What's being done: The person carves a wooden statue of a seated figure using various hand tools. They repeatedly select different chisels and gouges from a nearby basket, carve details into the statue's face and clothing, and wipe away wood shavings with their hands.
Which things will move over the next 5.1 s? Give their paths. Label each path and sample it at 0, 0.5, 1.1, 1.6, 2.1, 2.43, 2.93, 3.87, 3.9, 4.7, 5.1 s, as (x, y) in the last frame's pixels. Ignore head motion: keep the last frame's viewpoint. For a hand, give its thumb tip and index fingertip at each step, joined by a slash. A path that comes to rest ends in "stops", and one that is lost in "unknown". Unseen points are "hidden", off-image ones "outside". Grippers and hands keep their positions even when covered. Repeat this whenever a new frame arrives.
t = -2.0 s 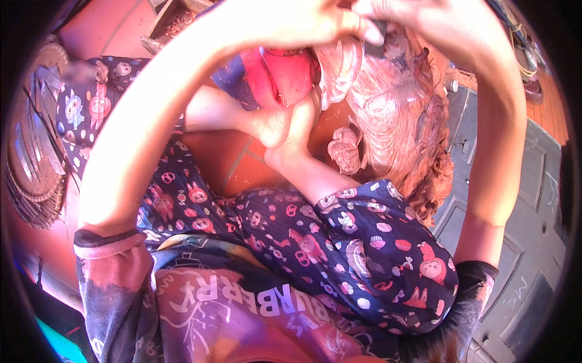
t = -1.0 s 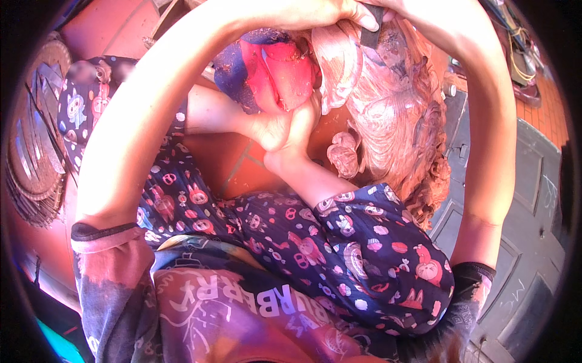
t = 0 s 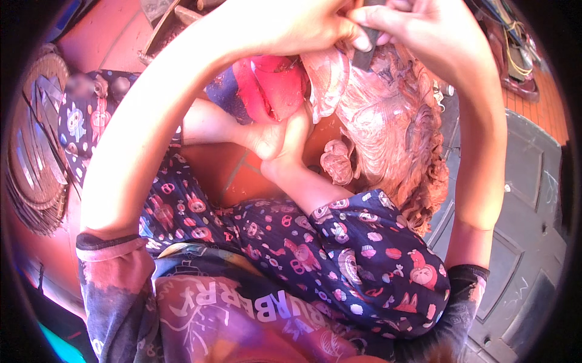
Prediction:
narrow flat steel chisel blade: (366, 44) (363, 19) (487, 168) (477, 179) (217, 173) (31, 168) stops
left hand: (372, 34)/(370, 9) (356, 17)/outside (344, 215)/(349, 195) (367, 199)/(363, 183) (218, 181)/(207, 169) (54, 179)/(50, 182) (51, 171)/(49, 176) (71, 123)/(67, 130) (73, 121)/(68, 129) (75, 116)/(73, 114) (62, 139)/(63, 142)
right hand: (373, 8)/(367, 13) outside (484, 200)/(473, 168) (457, 208)/(469, 176) (323, 233)/(320, 172) (331, 219)/(313, 194) (328, 214)/(310, 192) (334, 211)/(321, 192) stops

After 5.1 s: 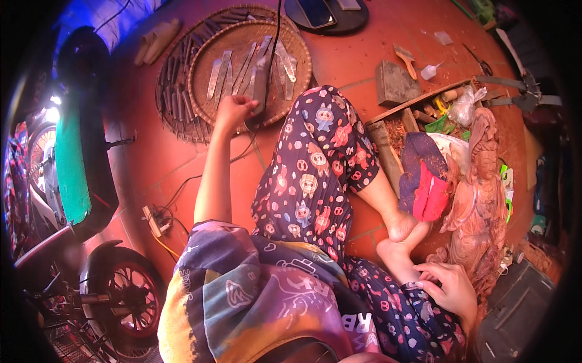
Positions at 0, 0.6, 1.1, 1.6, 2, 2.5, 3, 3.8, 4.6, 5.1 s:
wide dark steel scraper blade: hidden hidden hidden hidden (263, 59) (488, 254) (529, 206) (494, 203) (497, 195) (497, 187)
left hand: (256, 102)/(253, 104) (275, 63)/(271, 61) (281, 71)/(267, 64) (281, 74)/(269, 68) (265, 62)/(261, 63) (480, 255)/(482, 261) (458, 274)/(463, 268) (467, 262)/(477, 217) (476, 254)/(487, 210) (476, 194)/(483, 177)
right hand: (421, 285)/(419, 270) (420, 286)/(419, 271) (419, 288)/(420, 273) (420, 287)/(419, 270) (421, 284)/(421, 269) (448, 311)/(475, 265) (531, 204)/(520, 193) (486, 207)/(487, 210) (488, 201)/(488, 198) (486, 200)/(485, 196)

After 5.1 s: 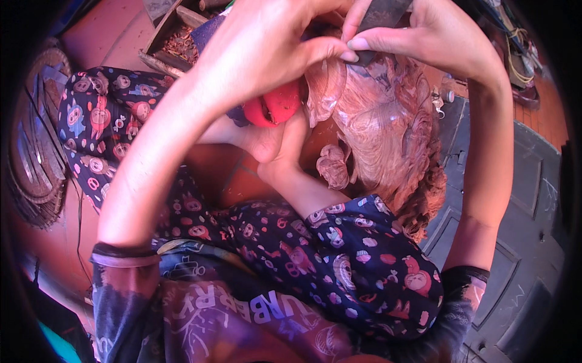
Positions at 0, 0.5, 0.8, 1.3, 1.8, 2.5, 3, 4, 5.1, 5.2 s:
wide dark steel scraper blade: (377, 20) (366, 51) (366, 51) (365, 47) (364, 47) (366, 46) (362, 49) (365, 46) (474, 81) (472, 76)
left hand: (340, 47)/(341, 17) (354, 56)/(352, 20) (354, 50)/(346, 20) (345, 35)/(357, 5) (344, 40)/(350, 12) (354, 44)/(360, 5) (356, 40)/(360, 10) (351, 41)/(354, 20) (262, 90)/(264, 85) (262, 88)/(265, 84)
right hand: (362, 47)/(357, 42) (356, 50)/(359, 44) (353, 48)/(359, 48) (356, 38)/(360, 39) (354, 45)/(367, 45) (368, 43)/(363, 45) (360, 42)/(362, 41) (361, 38)/(359, 40) (460, 86)/(459, 69) (447, 81)/(451, 67)

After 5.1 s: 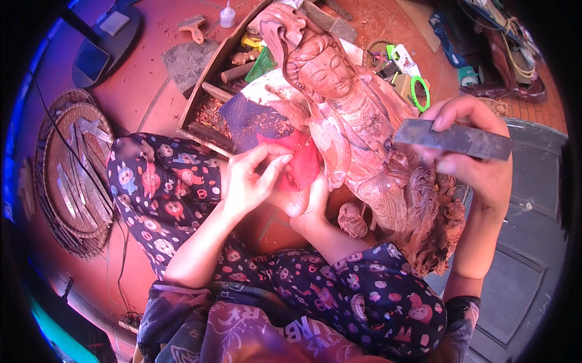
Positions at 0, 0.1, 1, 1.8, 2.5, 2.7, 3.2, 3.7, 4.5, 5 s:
long tapered steel carving blade: hidden hidden (50, 228) (70, 186) (72, 196) (75, 195) (376, 170) (380, 102) (350, 82) (372, 83)
left hand: (286, 159)/(287, 154) (285, 158)/(287, 153) (218, 163)/(213, 157) (85, 203)/(83, 205) (76, 211)/(75, 210) (68, 220)/(64, 213) (319, 166)/(312, 132) (397, 269)/(408, 199) (424, 223)/(431, 153) (423, 221)/(430, 152)
right hand: (439, 148)/(437, 133) (428, 146)/(431, 130) (340, 186)/(318, 120) (358, 195)/(339, 168) (418, 174)/(401, 147) (453, 158)/(435, 87) (416, 90)/(378, 99) (369, 122)/(364, 121) (360, 112)/(358, 105) (372, 121)/(366, 113)

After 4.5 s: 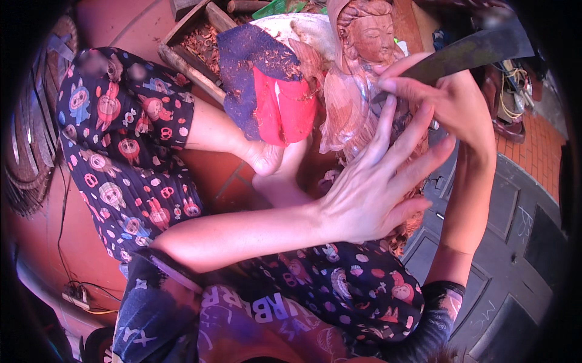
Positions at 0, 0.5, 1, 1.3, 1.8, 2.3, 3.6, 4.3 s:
long tapered steel carving blade: (452, 60) (456, 70) (453, 63) (450, 49) (450, 54) (453, 59) (447, 38) (445, 28)
left hand: (416, 207)/(452, 145) (414, 204)/(449, 144) (418, 194)/(451, 134) (419, 190)/(449, 125) (418, 191)/(446, 119) (419, 186)/(435, 103) (426, 170)/(428, 79) (427, 177)/(432, 81)
right hand: (388, 85)/(386, 78) (393, 98)/(388, 88) (395, 88)/(388, 78) (392, 84)/(389, 74) (391, 83)/(389, 74) (390, 80)/(388, 72) (386, 69)/(386, 64) (387, 68)/(388, 63)

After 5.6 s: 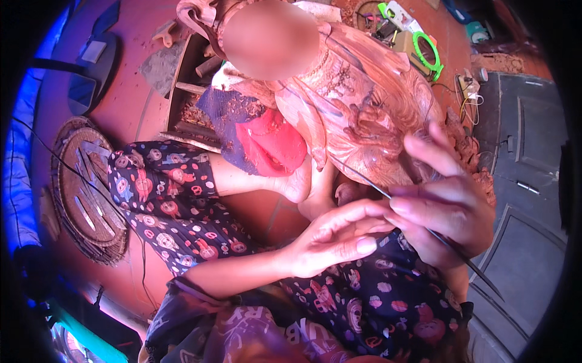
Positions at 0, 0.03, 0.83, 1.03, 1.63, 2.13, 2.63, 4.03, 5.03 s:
narrow flat steel chisel blade: hidden hidden (86, 237) (86, 237) (86, 237) (81, 230) (324, 258) (405, 140) (400, 144)
long tapered steel carving blade: (418, 221) (422, 223) (382, 254) (359, 282) (95, 208) (91, 209) hidden hidden hidden
left hand: (362, 248)/(391, 216) (362, 244)/(391, 211) (347, 254)/(333, 200) (330, 281)/(320, 252) (107, 221)/(103, 226) (110, 214)/(107, 218) (267, 282)/(274, 270) (379, 161)/(411, 167) (384, 172)/(413, 182)
right hand: (392, 206)/(397, 192) (391, 200)/(394, 188) (409, 246)/(391, 227) (333, 291)/(326, 249) (329, 251)/(314, 232) (325, 252)/(313, 235) (326, 298)/(286, 283) (374, 148)/(368, 131) (380, 154)/(370, 139)

